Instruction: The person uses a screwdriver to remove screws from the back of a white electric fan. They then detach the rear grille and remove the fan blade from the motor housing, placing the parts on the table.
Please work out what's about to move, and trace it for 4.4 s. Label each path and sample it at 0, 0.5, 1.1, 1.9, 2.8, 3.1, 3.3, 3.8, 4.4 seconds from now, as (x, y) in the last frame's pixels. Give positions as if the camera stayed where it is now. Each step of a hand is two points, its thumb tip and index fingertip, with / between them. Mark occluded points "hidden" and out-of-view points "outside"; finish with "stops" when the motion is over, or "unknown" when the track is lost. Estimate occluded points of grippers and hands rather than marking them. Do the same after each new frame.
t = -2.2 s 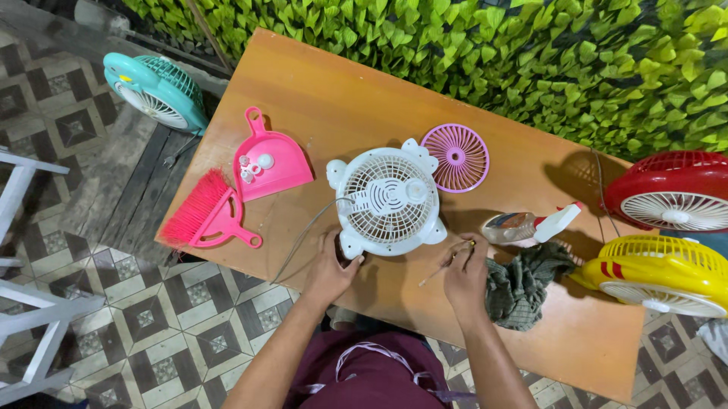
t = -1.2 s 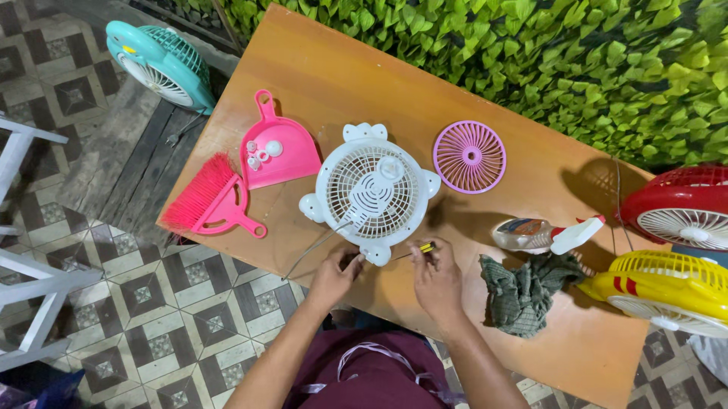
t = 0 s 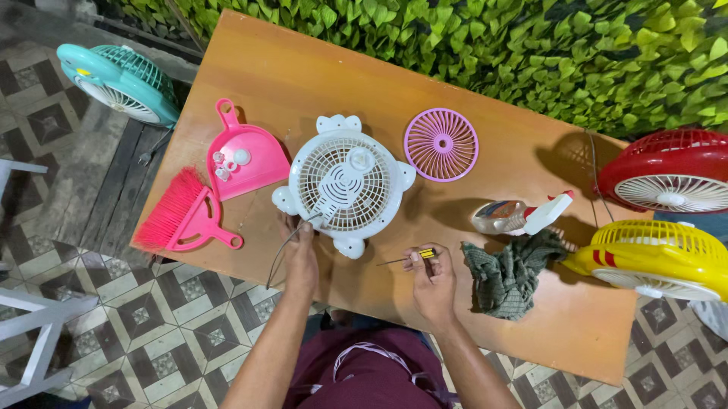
yellow and black screwdriver: (414, 257) (419, 254) (424, 251) (426, 243) (393, 248) (393, 255) (382, 249) (386, 249) (386, 238)
left hand: (310, 224)/(286, 205) (322, 213)/(292, 193) (328, 220)/(283, 185) (318, 215)/(279, 172) (319, 215)/(278, 173) (320, 215)/(278, 173) (320, 214)/(278, 174) stops
right hand: (415, 255)/(420, 248) (421, 252)/(425, 247) (426, 253)/(429, 246) (425, 246)/(426, 237) (388, 252)/(402, 249) (387, 255)/(403, 266) (383, 256)/(398, 265) (383, 257)/(401, 270) (380, 245)/(398, 246)

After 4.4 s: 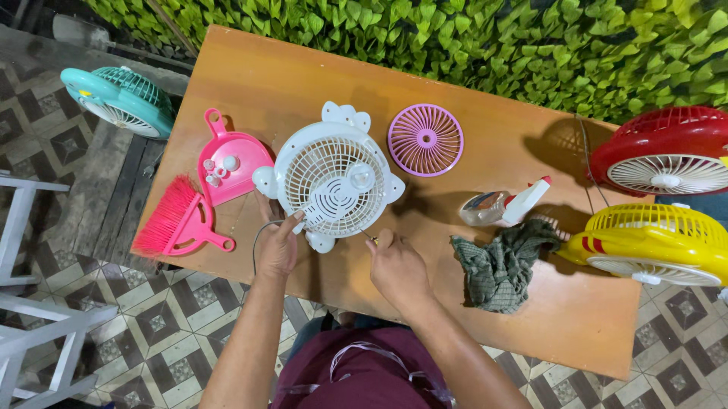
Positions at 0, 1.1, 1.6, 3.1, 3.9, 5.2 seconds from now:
yellow and black screwdriver: (373, 239) (372, 236) (383, 253) (383, 244) (368, 235) (375, 236)
right hand: (368, 245)/(385, 246) (385, 257)/(386, 247) (382, 257)/(390, 255) (379, 243)/(391, 251) (366, 252)/(382, 252) (374, 245)/(388, 248)

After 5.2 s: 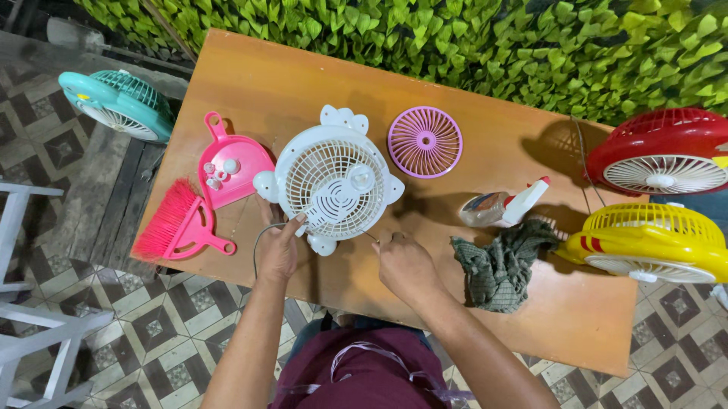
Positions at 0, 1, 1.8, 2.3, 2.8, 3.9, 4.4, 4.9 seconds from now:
yellow and black screwdriver: (375, 240) (377, 241) (377, 241) (380, 240) (377, 245) (387, 263) (357, 270) (348, 268)
right hand: (375, 248)/(389, 252) (373, 249)/(390, 246) (378, 251)/(392, 245) (372, 252)/(393, 252) (374, 258)/(393, 266) (385, 265)/(393, 263) (356, 274)/(362, 272) (346, 270)/(357, 274)

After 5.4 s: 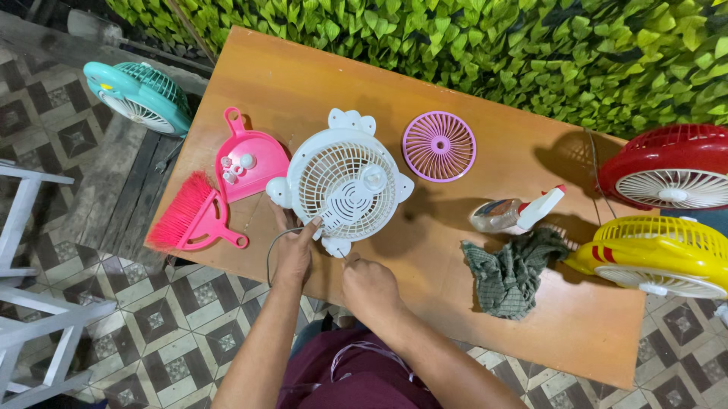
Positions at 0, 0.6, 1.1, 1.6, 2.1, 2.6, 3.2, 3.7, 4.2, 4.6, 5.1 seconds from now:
yellow and black screwdriver: (345, 259) (343, 256) (345, 265) (347, 265) (347, 259) (341, 257) (334, 254) (340, 250) (339, 245) stops
left hand: (319, 221)/(275, 194) (318, 220)/(273, 192) (320, 223)/(273, 192) (320, 222)/(274, 192) (318, 220)/(273, 191) (309, 210)/(297, 191) (313, 251)/(308, 239) (343, 252)/(332, 243) (346, 251)/(334, 230) (356, 253)/(339, 242) (350, 252)/(346, 236)
right hand: (348, 277)/(355, 270) (355, 280)/(357, 269) (353, 292)/(358, 282) (347, 282)/(356, 280) (356, 280)/(357, 268) (350, 270)/(345, 258) (330, 261)/(336, 248) (342, 259)/(341, 246) (350, 255)/(348, 247) stops

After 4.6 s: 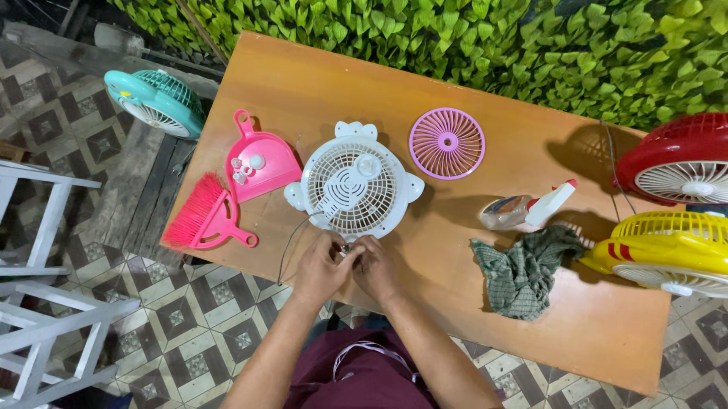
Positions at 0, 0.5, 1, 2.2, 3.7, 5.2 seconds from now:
right hand: (355, 256)/(353, 249) (357, 255)/(350, 247) (352, 256)/(349, 245) (352, 251)/(347, 236) (355, 257)/(353, 248) (357, 257)/(347, 245)

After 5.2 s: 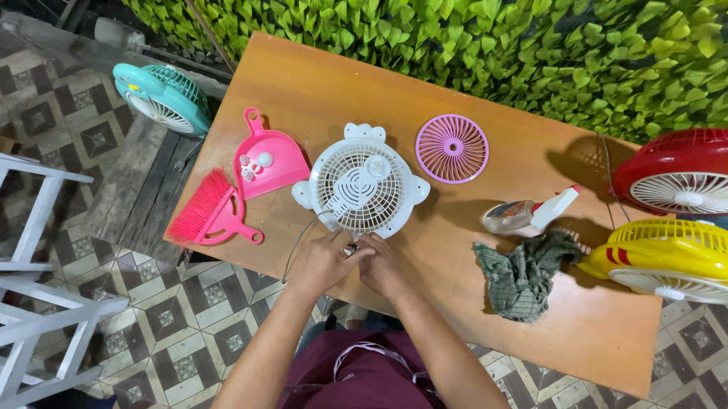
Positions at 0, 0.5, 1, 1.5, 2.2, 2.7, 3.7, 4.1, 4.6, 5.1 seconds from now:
white electric fan: (361, 189) (362, 188) (360, 188) (360, 185) (374, 189) (372, 183) (362, 202) stops
yellow and black screwdriver: (353, 247) (366, 239) (463, 245) (456, 238) (455, 245) stops
left hand: (370, 251)/(353, 241) (360, 244)/(344, 242) (335, 248)/(327, 240) (343, 224)/(306, 186) (337, 220)/(319, 195) (344, 228)/(349, 215) (314, 228)/(317, 220) (263, 211)/(257, 204) (260, 204)/(255, 199) (261, 204)/(255, 199)
right hand: (361, 256)/(351, 244) (361, 250)/(350, 242) (455, 266)/(460, 273) (451, 259)/(470, 263) (420, 212)/(420, 204) (366, 235)/(386, 202) (349, 259)/(348, 229) (352, 261)/(348, 236) (336, 269)/(344, 239) (336, 268)/(344, 238)

